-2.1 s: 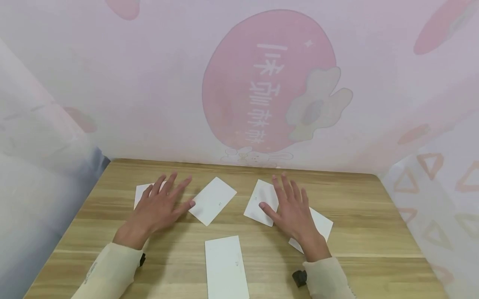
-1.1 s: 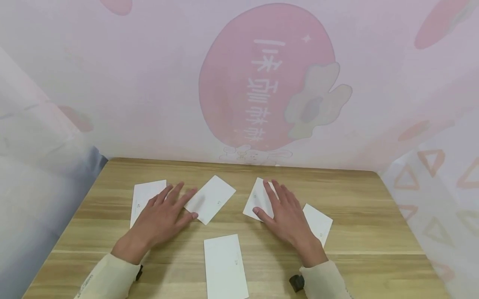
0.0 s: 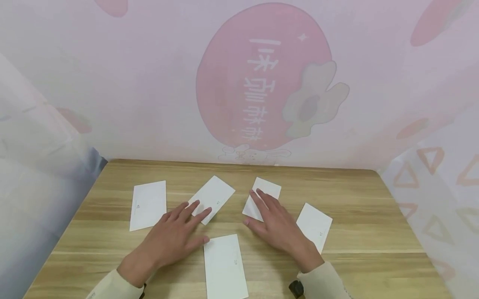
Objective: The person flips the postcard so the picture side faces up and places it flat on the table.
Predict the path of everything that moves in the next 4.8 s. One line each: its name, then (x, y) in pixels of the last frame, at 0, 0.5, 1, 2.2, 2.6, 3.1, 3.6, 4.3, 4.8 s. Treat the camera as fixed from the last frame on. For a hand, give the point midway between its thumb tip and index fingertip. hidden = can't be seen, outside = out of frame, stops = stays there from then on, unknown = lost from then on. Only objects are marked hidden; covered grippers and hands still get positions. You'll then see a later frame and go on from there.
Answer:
left hand: (201, 221) (204, 231) (206, 240) (209, 267) (210, 275) stops
right hand: (239, 204) (234, 208) (228, 215) (215, 232) stops

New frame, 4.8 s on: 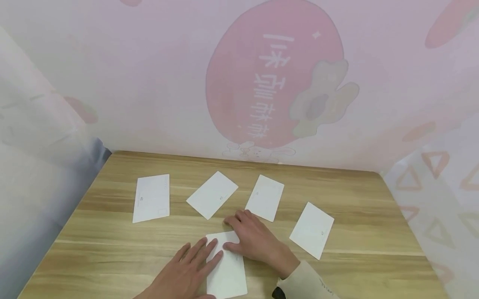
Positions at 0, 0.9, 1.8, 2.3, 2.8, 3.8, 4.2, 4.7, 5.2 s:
left hand: (211, 272) (213, 273) (212, 274) (212, 271) (216, 283) (222, 288) (224, 294) (225, 298) (220, 294)

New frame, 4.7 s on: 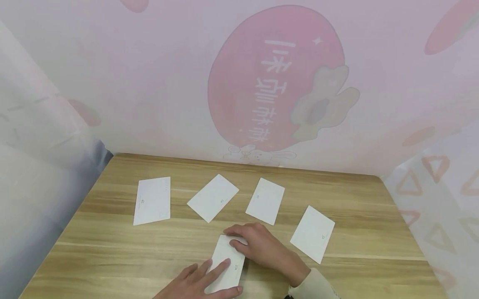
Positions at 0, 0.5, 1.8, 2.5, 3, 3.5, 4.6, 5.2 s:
postcard with a white back and dark blue front with white text: (226, 266) (226, 264) (221, 256) (217, 252) stops
left hand: outside (221, 297) (209, 286) (195, 265) (193, 257) (192, 249) stops
right hand: (220, 235) (218, 239) (222, 240) (224, 236) (226, 233) (227, 232) (227, 238) (227, 242)

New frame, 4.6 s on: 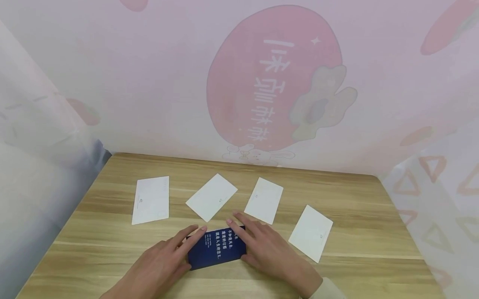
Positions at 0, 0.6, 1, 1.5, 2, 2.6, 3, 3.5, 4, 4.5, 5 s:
left hand: (191, 246) (191, 246) (192, 250) (191, 254) (189, 257) (189, 259) (190, 255) (192, 244) (192, 235) (193, 231) (193, 224)
right hand: (226, 237) (226, 241) (227, 242) (229, 249) (230, 251) (231, 253) (229, 246) (228, 238) (226, 231) (225, 224) (222, 218)

